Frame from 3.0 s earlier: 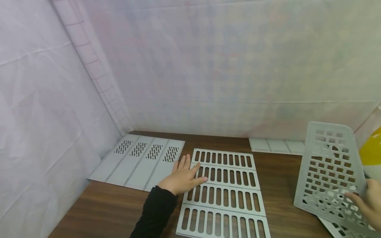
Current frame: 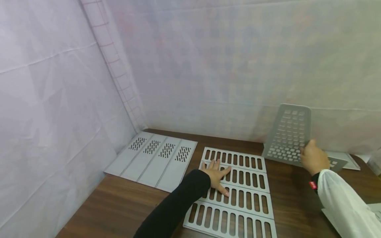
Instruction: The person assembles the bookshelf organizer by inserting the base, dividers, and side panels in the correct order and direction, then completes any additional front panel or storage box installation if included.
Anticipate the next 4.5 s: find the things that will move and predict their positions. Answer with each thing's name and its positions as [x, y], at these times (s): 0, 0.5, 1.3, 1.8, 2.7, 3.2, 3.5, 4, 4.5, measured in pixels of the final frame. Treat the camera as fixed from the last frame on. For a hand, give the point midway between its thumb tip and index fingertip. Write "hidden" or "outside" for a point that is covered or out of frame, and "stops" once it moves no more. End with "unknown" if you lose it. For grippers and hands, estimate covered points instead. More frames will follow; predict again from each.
gray perforated L-shaped divider: [289, 140] [277, 138] [271, 134] [246, 130] [247, 132] [247, 132] [244, 131] [239, 129] [223, 128]
right hand: [302, 148] [292, 143] [273, 147] [253, 142] [274, 153] [274, 154] [274, 154] [272, 155] [263, 161]

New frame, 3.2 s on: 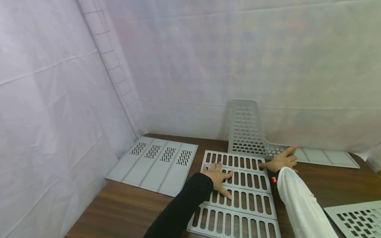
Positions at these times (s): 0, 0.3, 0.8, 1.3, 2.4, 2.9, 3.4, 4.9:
gray perforated L-shaped divider: [246, 134] [244, 133] [238, 131] [222, 131] stops
gray perforated L-shaped divider: [359, 221] [359, 221] [359, 221] [359, 221] hidden hidden outside [294, 154]
right hand: [274, 154] [274, 154] [272, 156] [263, 161] unknown

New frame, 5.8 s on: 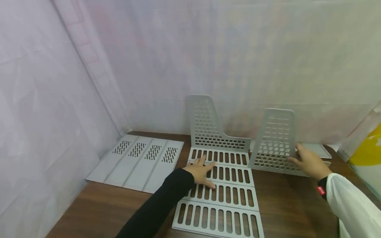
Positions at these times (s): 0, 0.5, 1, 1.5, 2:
gray perforated L-shaped divider: [275, 147] [274, 144] [253, 143] [223, 140] [208, 138]
left hand: [211, 173] [188, 179] stops
right hand: [286, 156] [288, 157] [267, 156] [237, 152] [221, 150]

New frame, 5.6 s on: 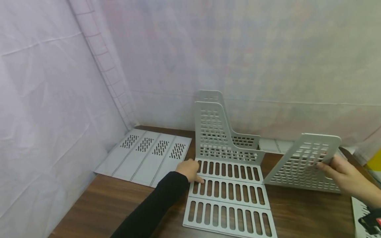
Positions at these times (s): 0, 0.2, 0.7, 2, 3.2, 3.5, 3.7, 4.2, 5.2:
gray perforated L-shaped divider: [305, 167] [303, 164] [303, 166] [291, 161] [230, 154] stops
right hand: [311, 155] [308, 154] [308, 162] [300, 165] [241, 161] [240, 158] [240, 158] [277, 167] [269, 188]

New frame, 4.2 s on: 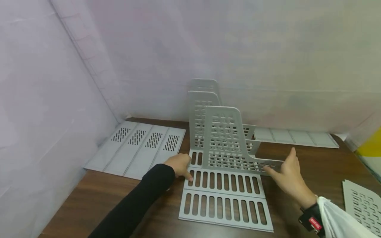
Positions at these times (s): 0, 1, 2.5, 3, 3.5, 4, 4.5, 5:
gray perforated L-shaped divider: [226, 143] [225, 143] [207, 144] stops
gray perforated L-shaped divider: [363, 208] [363, 208] [363, 208] [353, 202] [339, 194] [319, 182] [319, 187] [316, 181]
left hand: [189, 175] [189, 175] [188, 175] [187, 175] [188, 174] [188, 175] [188, 175] [183, 189]
right hand: [273, 158] [265, 179] [323, 198] unknown

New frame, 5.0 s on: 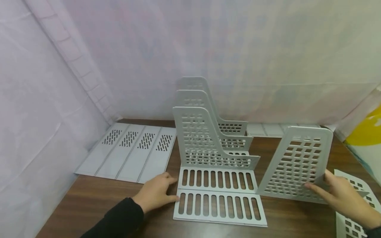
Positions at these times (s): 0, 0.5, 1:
gray perforated L-shaped divider: [296, 169] [285, 171] [246, 168]
left hand: [177, 189] [179, 203] [179, 202]
right hand: [304, 180] [290, 180] [255, 174]

